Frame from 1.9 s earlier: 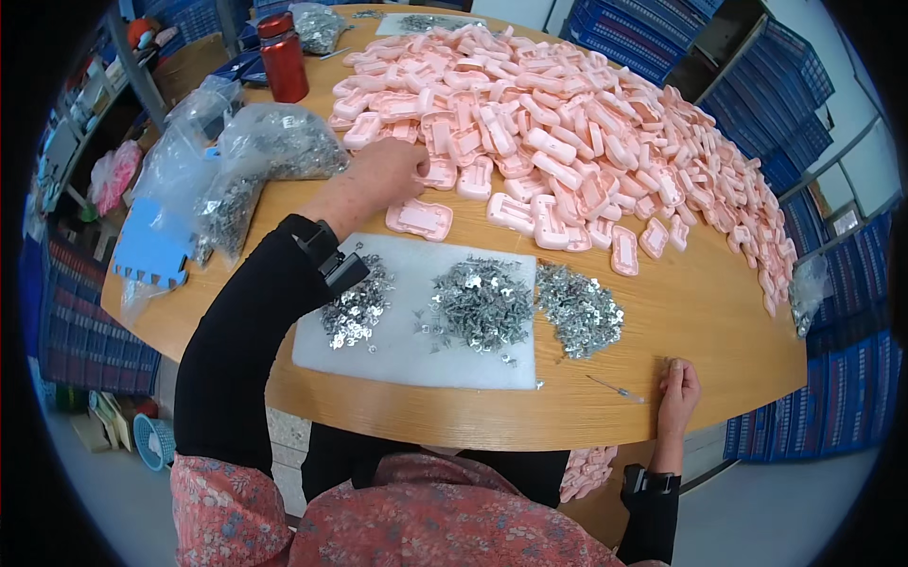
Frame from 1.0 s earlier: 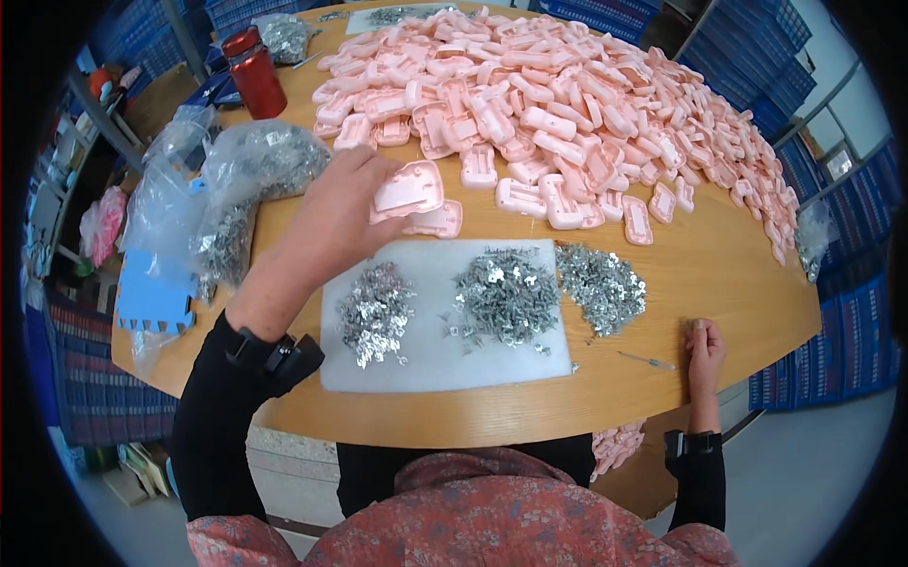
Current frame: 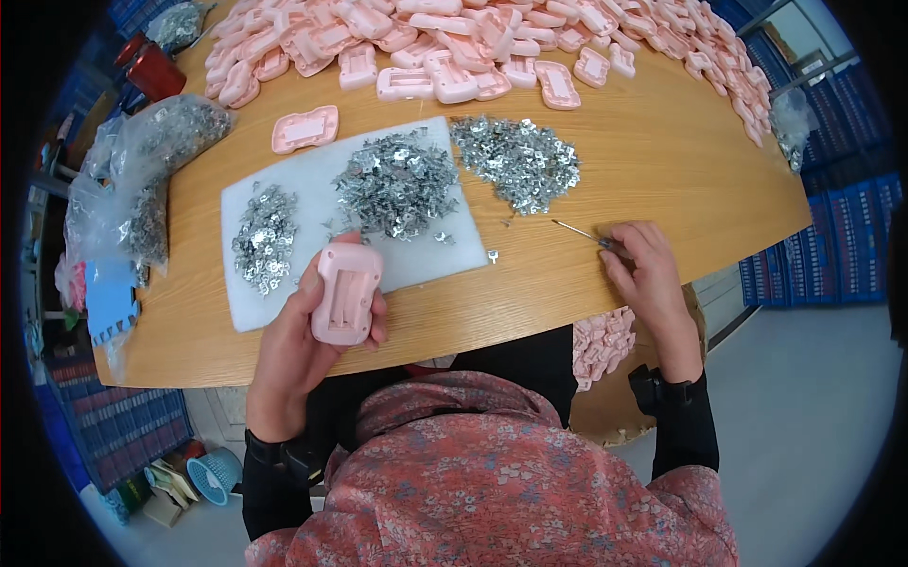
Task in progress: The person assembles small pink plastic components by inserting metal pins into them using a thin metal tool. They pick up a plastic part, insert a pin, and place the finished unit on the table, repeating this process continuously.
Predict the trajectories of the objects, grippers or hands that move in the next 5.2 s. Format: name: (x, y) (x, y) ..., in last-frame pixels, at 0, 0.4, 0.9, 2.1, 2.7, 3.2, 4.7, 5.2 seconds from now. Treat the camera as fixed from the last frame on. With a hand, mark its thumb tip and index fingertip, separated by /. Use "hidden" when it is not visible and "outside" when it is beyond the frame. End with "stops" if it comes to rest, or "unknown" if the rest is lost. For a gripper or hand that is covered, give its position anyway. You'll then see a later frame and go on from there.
pink plastic shell: (346, 293) (349, 307) (360, 304) (408, 240) (415, 264) (426, 275) (447, 287) (368, 267)
thin metal screwdriver: (596, 240) (624, 232) (537, 235) (512, 281) (521, 226) (485, 254) (490, 230) (462, 284)
small metal contact pin: hidden hidden hidden (452, 240) (463, 244) (440, 255) hidden hidden
left hand: (315, 270)/(354, 234) (319, 296)/(357, 252) (323, 265)/(376, 247) (435, 249)/(425, 202) (408, 230)/(441, 214) (390, 224)/(446, 221) (417, 249)/(438, 220) (367, 233)/(402, 217)
right hand: (610, 255)/(613, 234) (625, 247)/(626, 235) (526, 235)/(528, 221) (474, 261)/(484, 245) (482, 246)/(490, 242) (444, 254)/(451, 245) (450, 249)/(462, 249) (471, 240)/(459, 230)

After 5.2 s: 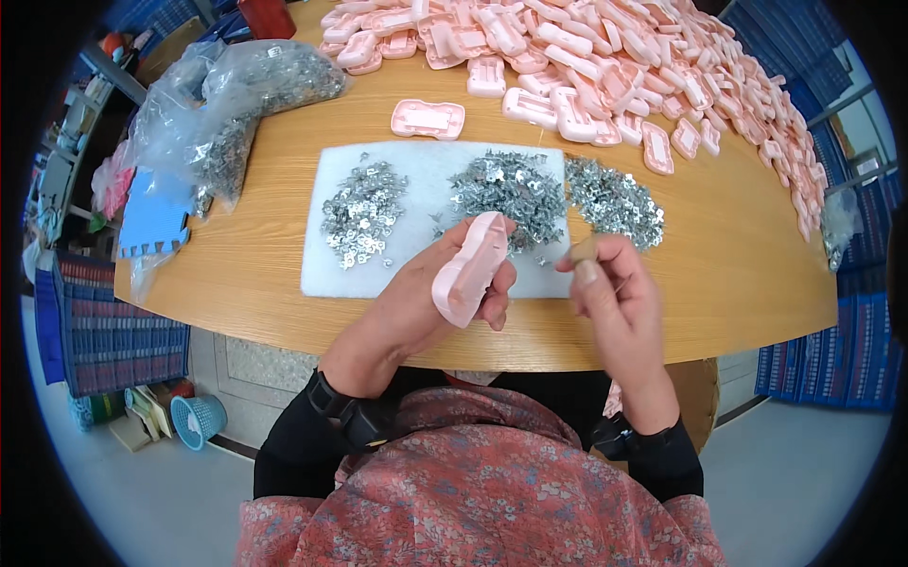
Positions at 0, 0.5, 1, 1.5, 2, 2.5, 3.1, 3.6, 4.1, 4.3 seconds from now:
pink plastic shell: (471, 269) (465, 278) (499, 266) (475, 366) (379, 338) (421, 271) (443, 264) (439, 279) (449, 296) (457, 299)
thin metal screwdriver: (563, 306) (526, 353) (557, 345) (559, 333) (436, 258) (487, 320) (550, 254) (542, 239) (500, 268) (478, 289)
small metal contact pin: hidden hidden hidden hidden hidden hidden (486, 261) (489, 271) (452, 264) (455, 266)
left hand: (487, 237)/(515, 231) (475, 248)/(509, 234) (499, 255)/(506, 222) (497, 341)/(528, 308) (387, 327)/(418, 286) (434, 253)/(442, 214) (477, 266)/(469, 209) (462, 261)/(473, 224) (422, 232)/(485, 239) (435, 234)/(491, 243)
right hand: (580, 270)/(570, 257) (512, 318)/(506, 294) (503, 325)/(532, 281) (520, 352)/(515, 321) (452, 239)/(436, 229) (459, 280)/(455, 259) (508, 260)/(509, 227) (502, 270)/(505, 235) (468, 276)/(471, 237) (472, 277)/(466, 250)

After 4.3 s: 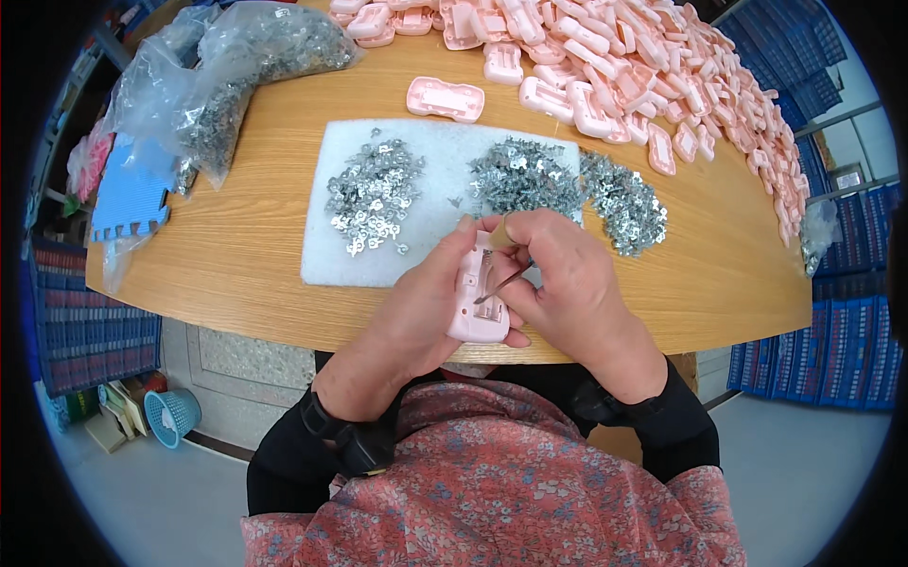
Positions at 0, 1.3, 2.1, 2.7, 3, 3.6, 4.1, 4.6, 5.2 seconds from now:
pink plastic shell: (480, 289) (489, 305) (491, 298) (496, 300) (507, 304) (469, 286) (454, 287) (438, 320) (348, 345)
thin metal screwdriver: (511, 279) (543, 248) (561, 262) (556, 268) (564, 246) (575, 252) (556, 270) (579, 253) (408, 257)
small metal contact pin: (487, 254) (501, 271) hidden hidden hidden hidden hidden hidden hidden
left hand: (462, 219)/(515, 232) (479, 230)/(523, 237) (478, 228)/(532, 251) (482, 232)/(534, 240) (495, 266)/(508, 239) (471, 251)/(500, 247) (463, 250)/(510, 253) (470, 293)/(505, 288) (316, 303)/(366, 277)
right hand: (502, 267)/(503, 238) (505, 267)/(494, 244) (508, 259)/(516, 245) (507, 274)/(504, 257) (523, 260)/(524, 259) (529, 256)/(527, 246) (505, 272)/(515, 249) (529, 265)/(537, 252) (415, 249)/(408, 231)

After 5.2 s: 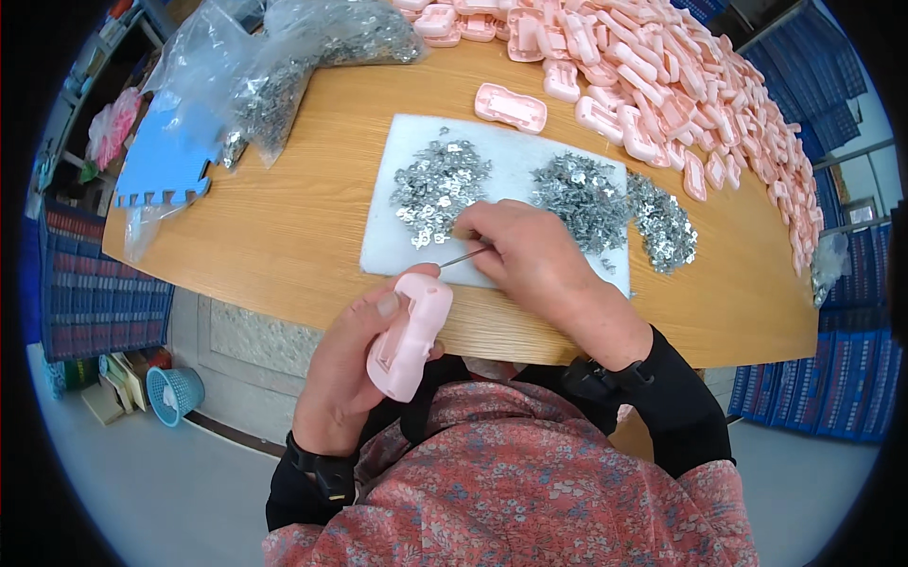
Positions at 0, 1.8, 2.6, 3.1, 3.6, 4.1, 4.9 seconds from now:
pink plastic shell: (409, 336) (533, 297) (558, 302) (515, 289) (519, 297) (509, 292) (540, 335)
thin metal screwdriver: (470, 255) (617, 264) (616, 260) (615, 269) (607, 261) (633, 261) (632, 312)
left hand: (384, 291)/(429, 271) (518, 244)/(555, 242) (555, 284)/(560, 251) (519, 252)/(557, 261) (523, 266)/(561, 269) (504, 250)/(559, 252) (531, 283)/(575, 308)
right hand: (477, 248)/(472, 230) (575, 266)/(573, 247) (579, 271)/(574, 251) (569, 270)/(561, 242) (558, 273)/(559, 270) (591, 267)/(581, 258) (580, 326)/(581, 312)

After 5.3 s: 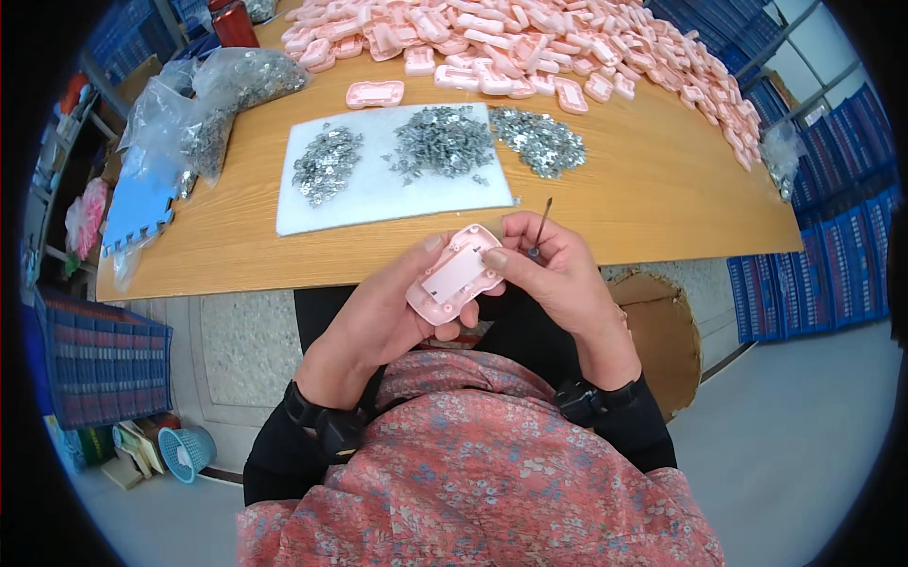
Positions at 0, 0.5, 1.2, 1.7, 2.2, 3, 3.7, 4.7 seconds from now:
pink plastic shell: (455, 274) (489, 311) (494, 297) (516, 272) (542, 249) (623, 308) hidden hidden
pink plastic shell: (375, 95) (375, 95) (375, 95) (375, 95) (375, 95) (375, 95) (379, 96) (391, 157)
thin metal screwdriver: (539, 238) (582, 270) (582, 274) (600, 253) (618, 240) (618, 234) (618, 229) (598, 168)
left hand: (432, 233)/(484, 253) (468, 269)/(514, 280) (469, 257)/(519, 269) (488, 234)/(541, 262) (525, 260)/(525, 240) (509, 231)/(514, 218) (371, 104)/(385, 80) (367, 119)/(411, 122)
right hand: (493, 252)/(492, 242) (536, 291)/(522, 279) (548, 282)/(530, 265) (564, 256)/(553, 246) (583, 238)/(574, 230) (655, 304)/(648, 295) (599, 213)/(601, 220) (568, 152)/(548, 153)

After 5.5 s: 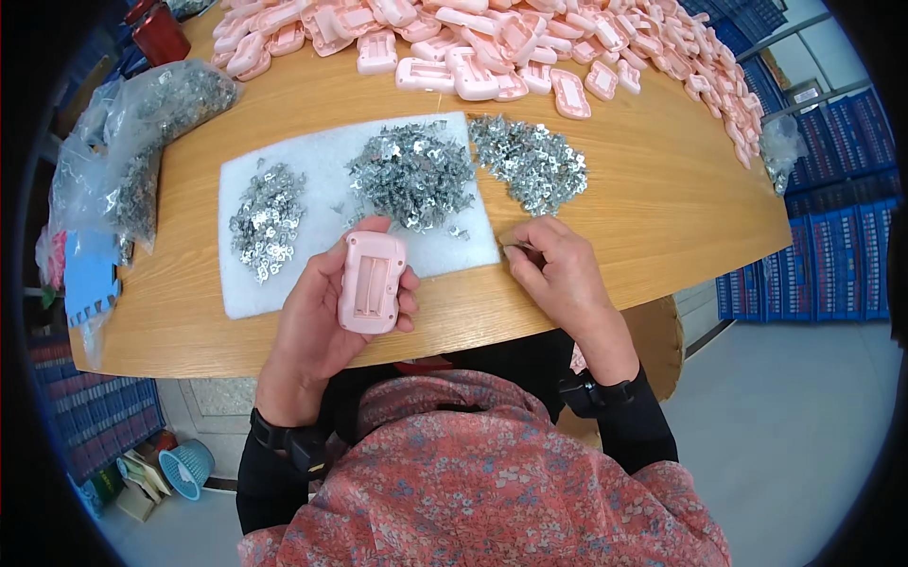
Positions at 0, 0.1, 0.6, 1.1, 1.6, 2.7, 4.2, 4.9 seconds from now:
pink plastic shell: (372, 282) (374, 282) (373, 285) (373, 285) (438, 252) (427, 252) (444, 281) (429, 270)
thin metal screwdriver: (528, 251) (534, 247) (556, 220) (599, 224) (533, 259) (531, 226) (510, 250) (538, 250)
small metal contact pin: hidden hidden (536, 209) (549, 229) (482, 276) (467, 240) (451, 254) hidden
left hand: (339, 239)/(389, 219) (342, 239)/(394, 222) (340, 240)/(395, 229) (358, 255)/(396, 231) (469, 274)/(461, 207) (457, 246)/(452, 209) (417, 227)/(459, 226) (420, 242)/(443, 222)
right hand: (514, 253)/(518, 242) (520, 246)/(525, 235) (542, 221)/(545, 205) (558, 228)/(557, 227) (490, 276)/(488, 267) (479, 242)/(474, 240) (467, 256)/(465, 245) (484, 249)/(481, 235)

